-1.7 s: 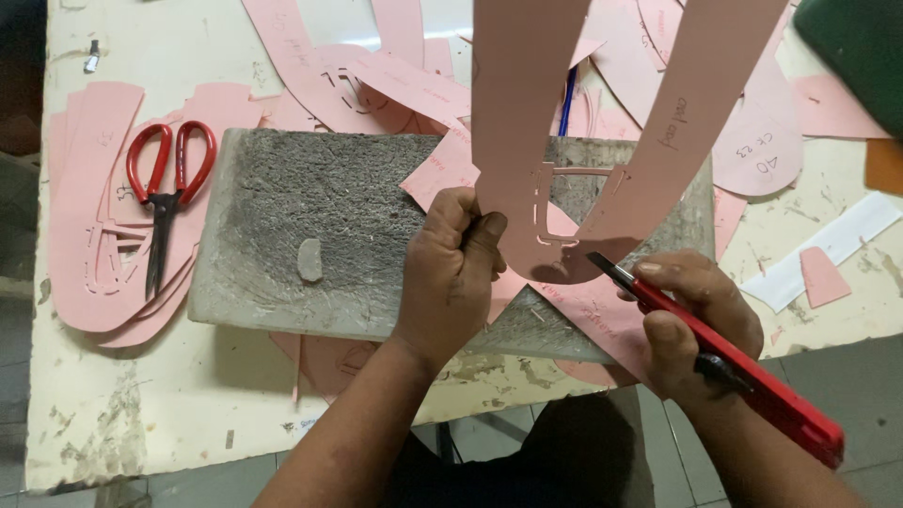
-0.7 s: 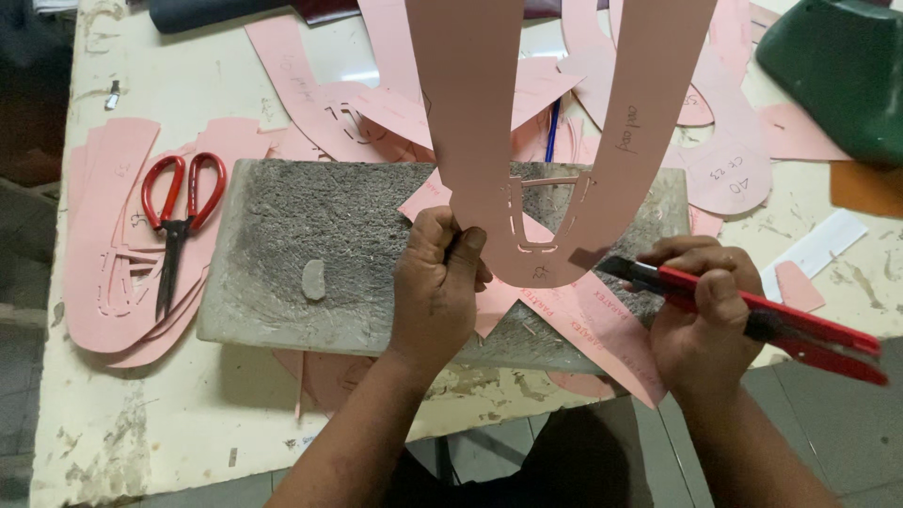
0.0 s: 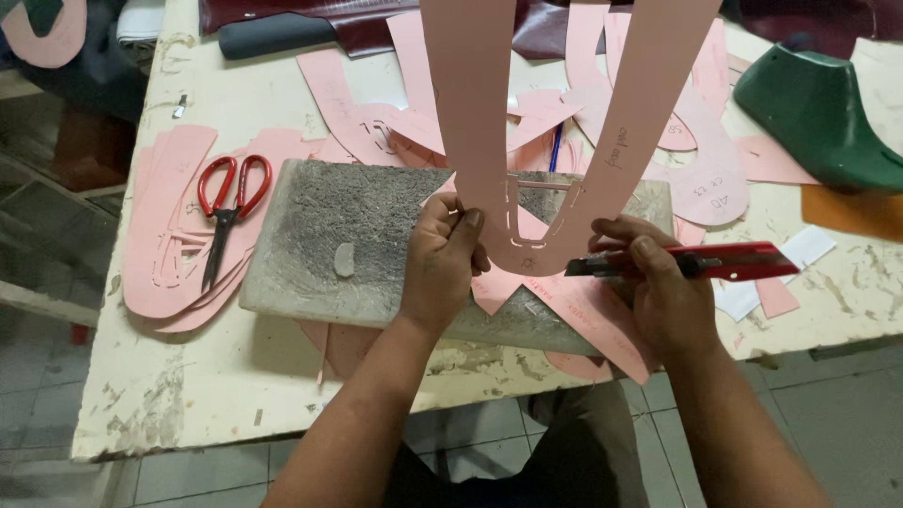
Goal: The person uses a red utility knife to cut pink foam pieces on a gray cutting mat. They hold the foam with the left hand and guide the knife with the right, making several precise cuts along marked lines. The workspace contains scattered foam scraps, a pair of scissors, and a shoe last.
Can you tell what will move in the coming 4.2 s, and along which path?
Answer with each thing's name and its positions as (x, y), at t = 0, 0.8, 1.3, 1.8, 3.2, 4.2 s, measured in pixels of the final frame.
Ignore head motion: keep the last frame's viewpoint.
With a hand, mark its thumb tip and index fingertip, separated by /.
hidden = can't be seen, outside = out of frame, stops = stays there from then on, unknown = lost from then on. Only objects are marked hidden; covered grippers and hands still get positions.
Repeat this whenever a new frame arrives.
red utility knife: (689, 262) (697, 253) (675, 271) (658, 260) (642, 282) (625, 265)
pink U-shaped slotted pattern piece: (586, 212) (474, 193) (289, 260) (522, 186) (299, 85) (299, 85)
pink U-shaped slotted pattern piece marked 39: (147, 237) (147, 237) (147, 237) (147, 237) (147, 237) (114, 234)
left hand: (475, 211)/(480, 211) (447, 197)/(462, 196) (405, 204)/(457, 204) (449, 205)/(457, 205) (248, 202)/(241, 180) (100, 272)/(109, 257)
right hand: (640, 239)/(604, 226) (671, 230)/(630, 246) (637, 253)/(607, 261) (624, 252)/(616, 252) (629, 251)/(614, 270) (645, 242)/(621, 258)

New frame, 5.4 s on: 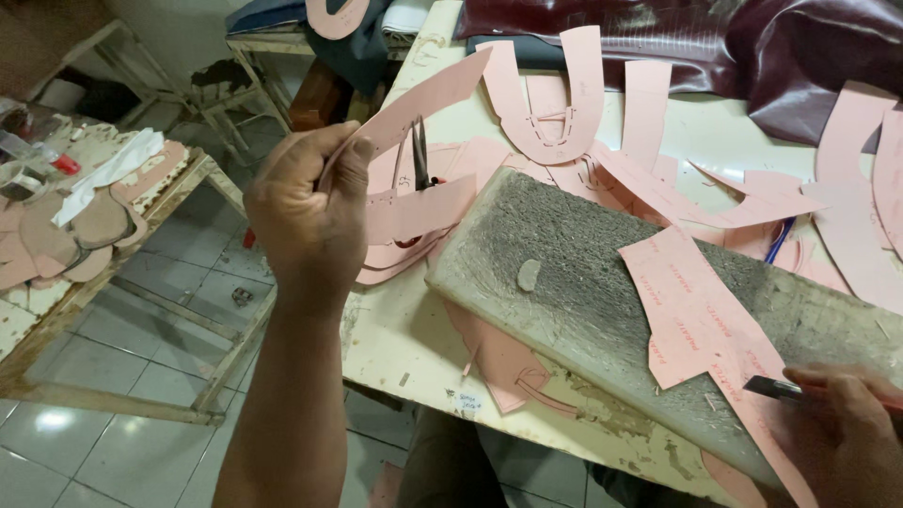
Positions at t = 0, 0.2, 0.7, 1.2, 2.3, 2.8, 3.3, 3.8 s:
red utility knife: (818, 395) (827, 401) (898, 424) outside outside outside outside (834, 396)
pink U-shaped slotted pattern piece marked 39: (388, 130) (476, 116) (737, 285) (751, 120) (642, 222) (783, 288) (695, 395) (704, 390)
red-handled scissors: (422, 176) (467, 187) (490, 184) stops
left hand: (365, 146)/(357, 140) (456, 107)/(446, 117) (769, 362)/(749, 361) (603, 127)/(616, 109) (641, 280)/(653, 243) (642, 287)/(655, 281) (634, 347)/(660, 337) (661, 408)/(661, 303)
right hand: (833, 386)/(798, 386) (835, 375)/(796, 379) (846, 381)/(809, 374) (895, 386)/(829, 372) outside/(879, 373) outside outside (750, 358)/(739, 334)

